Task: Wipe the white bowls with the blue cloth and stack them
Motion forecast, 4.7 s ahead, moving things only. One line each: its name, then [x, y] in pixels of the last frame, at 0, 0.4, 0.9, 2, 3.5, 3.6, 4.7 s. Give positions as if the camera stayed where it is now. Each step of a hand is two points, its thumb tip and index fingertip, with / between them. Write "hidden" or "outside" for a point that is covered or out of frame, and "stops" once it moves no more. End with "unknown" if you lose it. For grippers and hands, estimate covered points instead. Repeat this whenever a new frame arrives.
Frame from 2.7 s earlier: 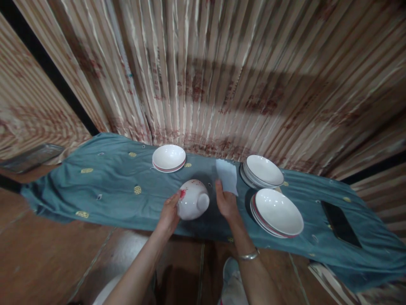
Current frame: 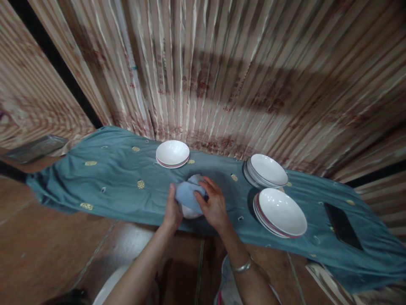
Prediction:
white bowl with red flowers: [192, 201] [193, 194] [189, 201] [190, 201] hidden [194, 185] [191, 197]
light blue cloth: [189, 195] [179, 194] [184, 197] [191, 181] [191, 194] [191, 192] [206, 190]
left hand: [175, 182]/[187, 185] [167, 183]/[181, 185] [165, 186]/[183, 187] [182, 186]/[189, 194] unknown
right hand: [197, 192]/[196, 184] [189, 196]/[181, 192] [191, 192]/[187, 189] [200, 186]/[193, 177] [182, 216]/[178, 199] [183, 210]/[179, 193] [207, 192]/[201, 187]

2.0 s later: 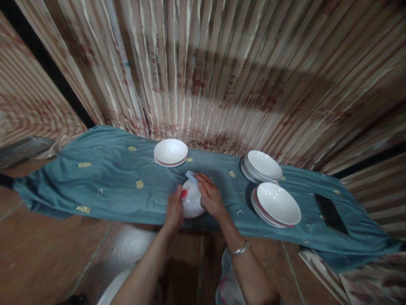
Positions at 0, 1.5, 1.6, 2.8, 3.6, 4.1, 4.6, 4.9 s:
white bowl with red flowers: [192, 198] hidden [195, 183] [193, 194] [189, 194] [194, 188] [206, 184] [203, 196]
light blue cloth: [192, 179] [193, 191] [192, 189] [206, 187] [206, 189] [201, 197] [202, 191] [203, 186]
right hand: [201, 183]/[194, 175] [184, 213]/[180, 196] [185, 207]/[180, 191] [208, 189]/[201, 185] [202, 203]/[206, 190] [196, 217]/[197, 199] [197, 208]/[190, 194] [202, 199]/[200, 183]

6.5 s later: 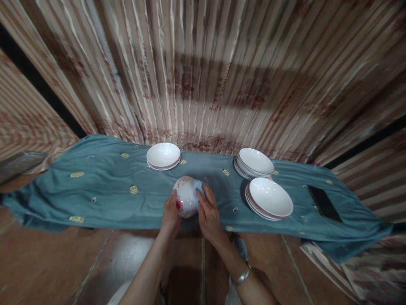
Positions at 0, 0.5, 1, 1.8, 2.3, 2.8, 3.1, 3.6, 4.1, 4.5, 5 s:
white bowl with red flowers: [187, 197] [187, 197] [189, 194] [187, 197] [186, 191] [191, 188] [197, 190] [204, 195] [196, 193] [198, 196] [200, 194]
light blue cloth: [199, 190] [201, 194] [195, 195] [205, 200] [197, 204] [192, 199] [198, 190] [208, 178] [200, 185] [202, 178] [210, 188]
left hand: [177, 189]/[183, 187] [177, 189]/[183, 188] [181, 190]/[188, 190] [178, 189]/[184, 188] [178, 188]/[184, 186] [183, 190]/[189, 192] [193, 196]/[196, 199] [200, 198]/[202, 201] [194, 196]/[199, 200] stops
right hand: [200, 203]/[194, 190] [210, 205]/[199, 197] [201, 210]/[191, 197] [207, 205]/[203, 194] [196, 215]/[198, 198] [193, 220]/[189, 201] [198, 206]/[196, 188] [212, 184]/[209, 175] [199, 201]/[199, 183] [204, 188]/[202, 175] [211, 182]/[203, 179]

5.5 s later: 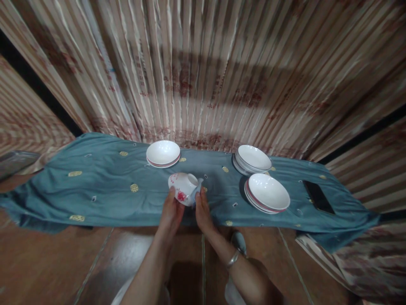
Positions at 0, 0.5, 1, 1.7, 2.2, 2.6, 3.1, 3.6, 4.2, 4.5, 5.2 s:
white bowl with red flowers: [183, 187] [182, 184] [186, 186] [193, 190] [189, 186] [193, 185] [199, 189] [205, 193] [204, 193] [206, 195] [206, 190]
light blue cloth: [195, 192] [185, 195] [187, 188] [206, 188] [199, 199] [203, 208] [217, 193] [223, 190] [211, 184] [206, 184] [187, 200]
right hand: [197, 192]/[199, 184] [184, 212]/[178, 196] [187, 203]/[180, 189] [209, 186]/[206, 179] [203, 196]/[198, 190] [202, 199]/[197, 200] [212, 192]/[210, 188] [218, 191]/[216, 191] [217, 184]/[212, 176] [213, 183]/[207, 172] [199, 206]/[185, 203]

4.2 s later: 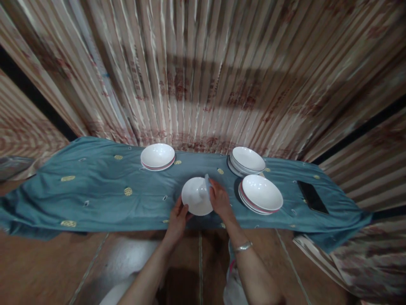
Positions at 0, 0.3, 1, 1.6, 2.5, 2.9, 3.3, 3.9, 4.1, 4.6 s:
white bowl with red flowers: [197, 196] [199, 198] [199, 193] [199, 195] [210, 185] [259, 183] [265, 187] [261, 188] [263, 192] [263, 192]
light blue cloth: [206, 186] [200, 186] [181, 203] [208, 205] [229, 197] [281, 200] [283, 204] [280, 203] [288, 203] [213, 206]
left hand: [190, 203]/[187, 193] [193, 203]/[190, 192] [189, 209]/[189, 200] [190, 203]/[188, 193] [200, 197]/[195, 188] [246, 191]/[239, 180] [248, 188]/[246, 180] [245, 189]/[239, 179] [247, 188]/[241, 178] [202, 189]/[193, 180]
right hand: [211, 187]/[207, 179] [207, 186]/[201, 174] [193, 209]/[179, 206] [215, 205]/[206, 208] [231, 186]/[230, 182] [283, 187]/[275, 186] [285, 193]/[281, 195] [284, 193]/[282, 196] [298, 190]/[295, 192] [219, 195]/[211, 191]

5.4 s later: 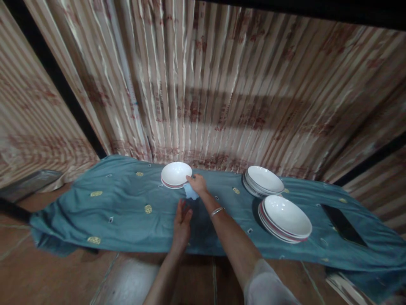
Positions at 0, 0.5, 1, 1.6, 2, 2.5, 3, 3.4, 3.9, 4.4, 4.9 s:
light blue cloth: [191, 191] [188, 190] [197, 199] [212, 214] [213, 215] [212, 198] [213, 219] [212, 206] [220, 216] [219, 210] [229, 199]
white bowl: [176, 174] [176, 174] [192, 191] [213, 213] [216, 211] [216, 211] [220, 211] [223, 211] [225, 213] [228, 212] [235, 214]
left hand: [190, 208]/[182, 198] [182, 205]/[175, 197] [188, 206]/[180, 197] [209, 225]/[197, 210] [211, 223]/[198, 209] [214, 223]/[201, 207] [215, 221]/[203, 207] [217, 224]/[203, 207] [220, 224]/[206, 206] [223, 223]/[209, 204] [230, 226]/[213, 205]

